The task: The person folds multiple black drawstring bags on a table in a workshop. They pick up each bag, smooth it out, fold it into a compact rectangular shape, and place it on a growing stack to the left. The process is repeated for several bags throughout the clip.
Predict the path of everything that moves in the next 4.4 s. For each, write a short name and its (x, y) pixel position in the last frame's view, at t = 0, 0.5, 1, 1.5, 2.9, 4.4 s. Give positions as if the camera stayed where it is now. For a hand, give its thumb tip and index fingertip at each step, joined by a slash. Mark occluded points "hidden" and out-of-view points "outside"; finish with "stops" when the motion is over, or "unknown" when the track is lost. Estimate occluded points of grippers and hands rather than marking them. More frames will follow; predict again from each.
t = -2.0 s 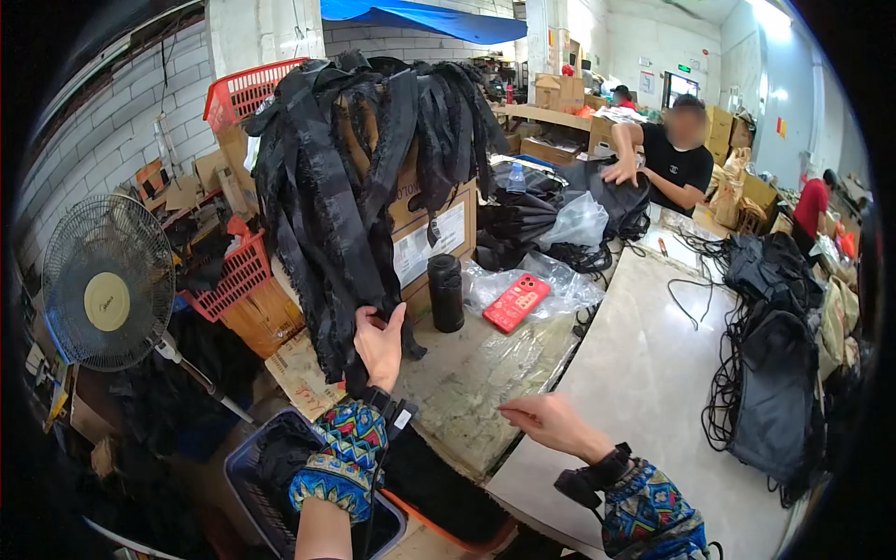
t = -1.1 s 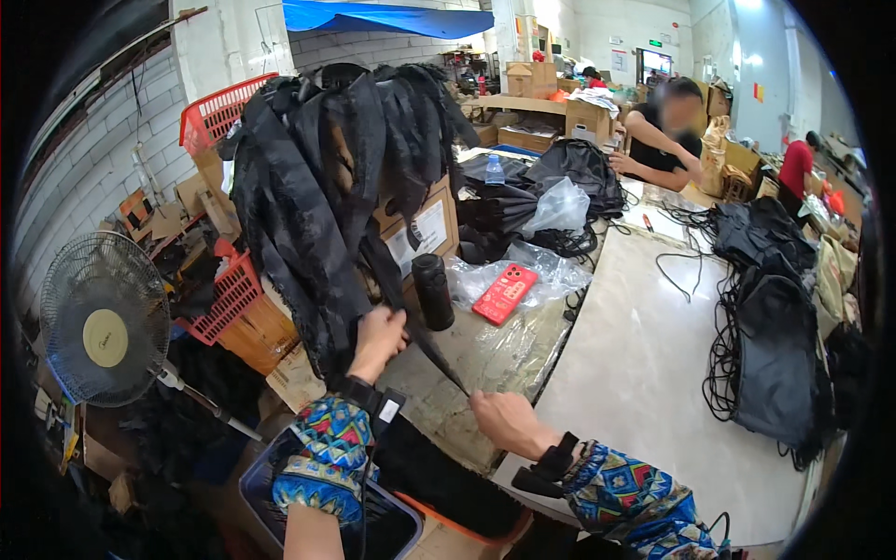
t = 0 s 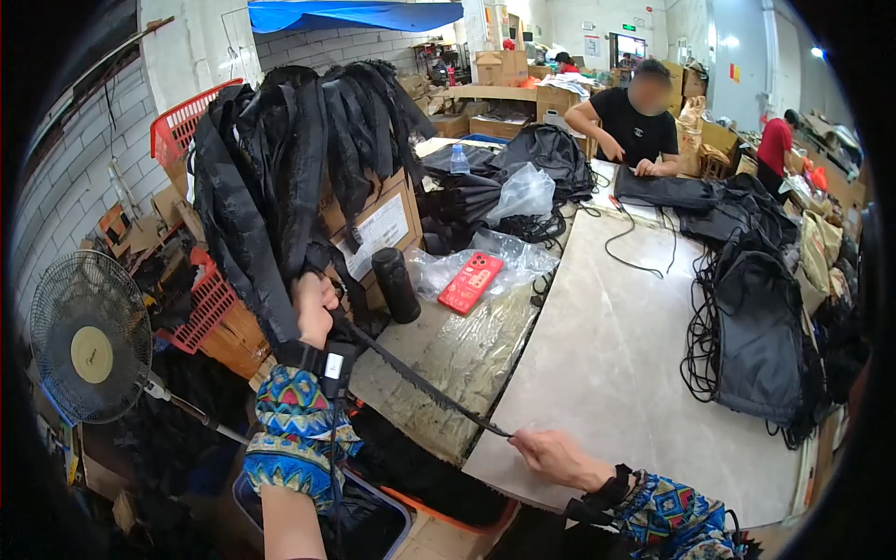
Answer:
long black fabric strip: (403, 370) (442, 384) (535, 370) stops
black drawstring bag: (759, 333) (759, 333) (759, 333) (782, 342) (656, 462) (695, 438)
left hand: (318, 271)/(328, 275) (408, 375)/(405, 357) (403, 359)/(393, 342) (538, 401)/(542, 375) (385, 512)/(395, 506) (665, 378)/(647, 374)
right hand: (514, 446)/(521, 444) (528, 432)/(535, 433) (589, 418)/(592, 399) (719, 392)/(738, 375) (629, 423)/(640, 384) (682, 440)/(694, 422)

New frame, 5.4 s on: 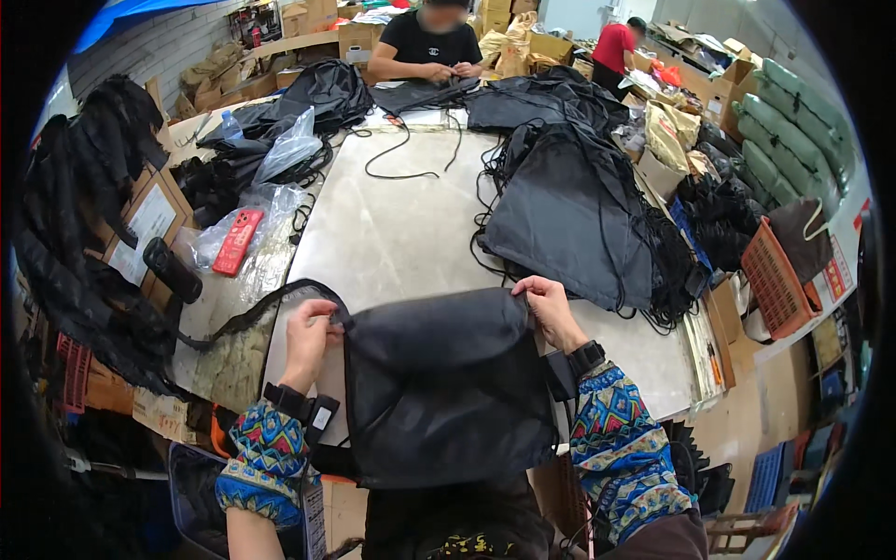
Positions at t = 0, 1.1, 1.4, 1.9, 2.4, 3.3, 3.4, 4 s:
black drawstring bag: (445, 385) (439, 400) (452, 396) (453, 396) (439, 411) (439, 369) (437, 367) (449, 368)
left hand: (324, 317)/(330, 307) (409, 368)/(443, 348) (433, 388)/(468, 351) (423, 381)/(454, 355) (422, 424)/(458, 404) (370, 366)/(353, 345) (396, 369)/(382, 337) (453, 383)/(446, 339)
right hand: (526, 299)/(512, 292) (485, 378)/(466, 358) (579, 451)/(544, 398) (530, 415)/(503, 391) (518, 433)/(490, 412) (507, 349)/(502, 353) (507, 349)/(503, 353) (510, 336)/(516, 333)

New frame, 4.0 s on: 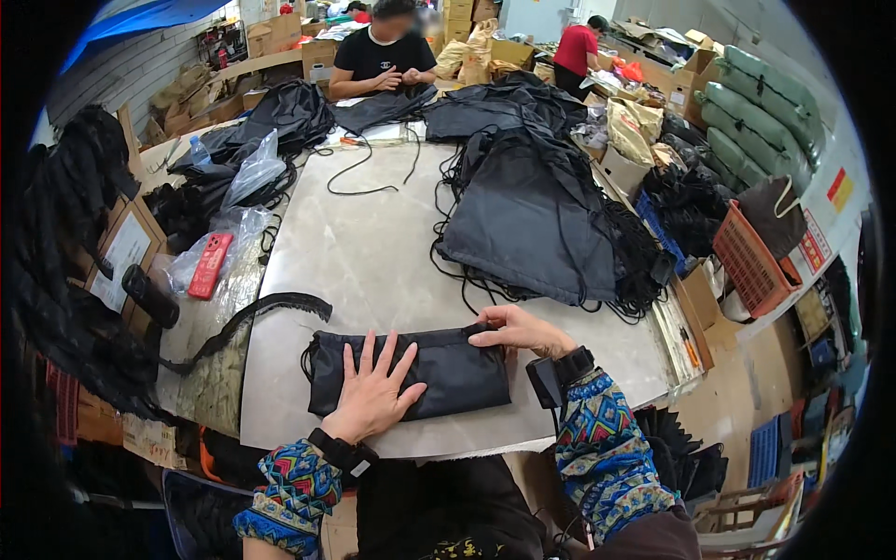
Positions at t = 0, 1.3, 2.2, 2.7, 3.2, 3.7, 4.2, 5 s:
black drawstring bag: (413, 372) (351, 422) (191, 337) (189, 346) stops
black drawstring bag: (529, 224) (529, 224) (529, 224) (509, 233) (433, 405) (434, 391) (446, 398) (430, 378)
left hand: (421, 388)/(411, 346) (370, 375)/(359, 361) (214, 357)/(198, 335) (333, 366)/(321, 324) (405, 320)/(393, 291) (369, 341)/(363, 333) (194, 464)/(200, 448) (385, 363)/(383, 327)
right hand: (472, 338)/(478, 335) (480, 354)/(486, 312) (422, 330)/(430, 295) (474, 320)/(484, 319) (433, 417)/(415, 387) (426, 357)/(444, 322) (431, 367)/(436, 330) (498, 329)/(509, 308)

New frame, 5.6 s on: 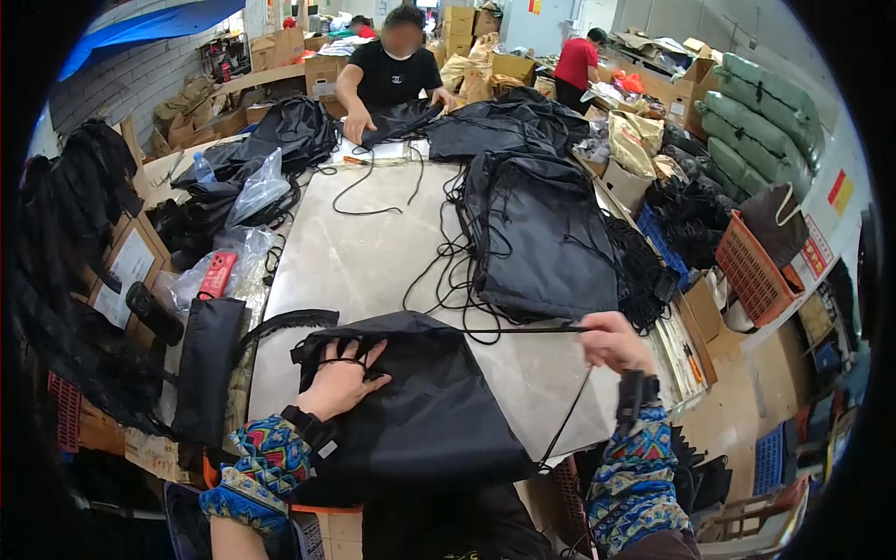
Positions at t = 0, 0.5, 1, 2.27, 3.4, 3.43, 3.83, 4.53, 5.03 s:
black drawstring bag: (413, 403) (401, 359) (393, 377) (395, 408) (403, 411) (400, 411) (389, 400) (384, 396) (378, 398)
left hand: (385, 380)/(382, 341) (391, 305)/(374, 300) (386, 410)/(378, 405) (376, 337)/(376, 325) (364, 412)/(388, 399) (348, 395)/(372, 390) (328, 406)/(325, 421) (329, 382)/(307, 365) (418, 393)/(399, 356)
right hand: (581, 335)/(576, 338) (421, 390)/(412, 360) (410, 438)/(399, 392) (458, 395)/(429, 381) (469, 390)/(461, 394) (471, 382)/(461, 388) (463, 359)/(475, 364) (457, 349)/(477, 364) (432, 375)/(429, 345)

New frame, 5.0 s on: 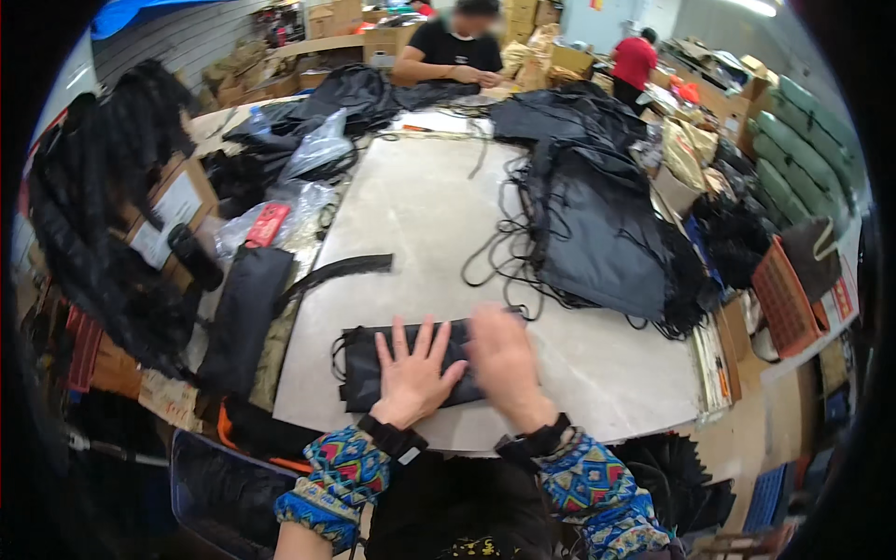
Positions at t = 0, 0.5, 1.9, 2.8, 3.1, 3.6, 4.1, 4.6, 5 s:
black drawstring bag: (420, 364) (432, 364) (225, 307) stops
black drawstring bag: (599, 235) (599, 235) (613, 245) (498, 405) (502, 404) (442, 413) (454, 377) (438, 387) (424, 366)
left hand: (458, 365)/(444, 325) (404, 342)/(397, 328) (205, 292)/(190, 263) (409, 348)/(406, 343) (278, 412)/(294, 394) (411, 367)/(418, 358) (400, 356)/(407, 341) (409, 355)/(426, 332) (396, 320)/(410, 301)
right hand: (476, 347)/(478, 316) (485, 350)/(499, 314) (581, 305)/(573, 294) (450, 362)/(452, 328) (460, 339)/(465, 309) (425, 363)/(417, 350) (567, 318)/(565, 316) (486, 367)/(489, 331) (593, 402)/(590, 401)

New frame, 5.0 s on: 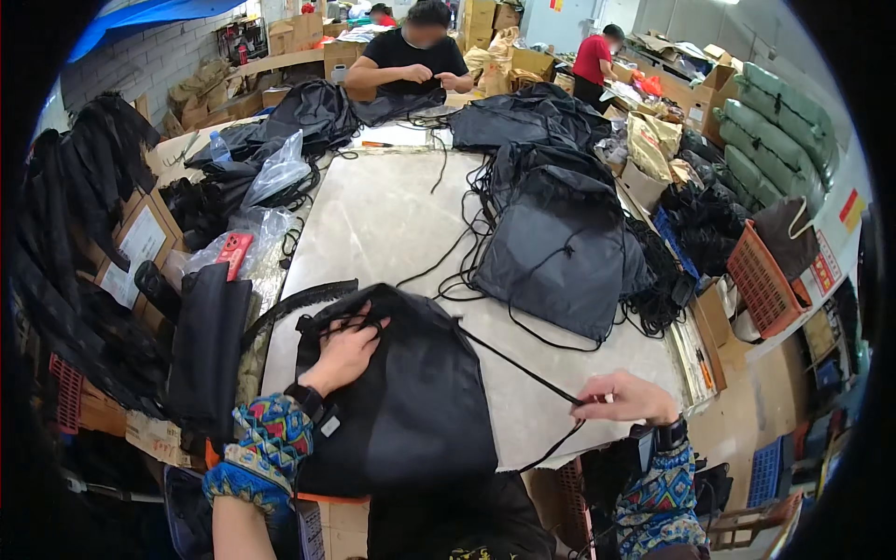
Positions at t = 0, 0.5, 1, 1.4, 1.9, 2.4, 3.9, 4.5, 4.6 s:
black drawstring bag: (403, 392) (414, 374) (408, 377) (408, 383) (412, 374) (416, 389) (412, 411) (414, 400) (412, 398)
left hand: (373, 343)/(387, 323) (366, 394)/(346, 385) (372, 442)/(346, 414) (385, 474)/(385, 467) (407, 384)/(400, 372) (320, 335)/(326, 331) (402, 409)/(433, 385) (333, 400)/(356, 391) (331, 406)/(351, 399)
right hand: (576, 414)/(573, 414) (479, 392)/(501, 367) (450, 393)/(462, 387) (448, 392)/(463, 389) (425, 371)/(442, 369) (490, 313)/(478, 303) (523, 467)/(478, 453) (485, 368)/(478, 372) (486, 365)/(480, 371)

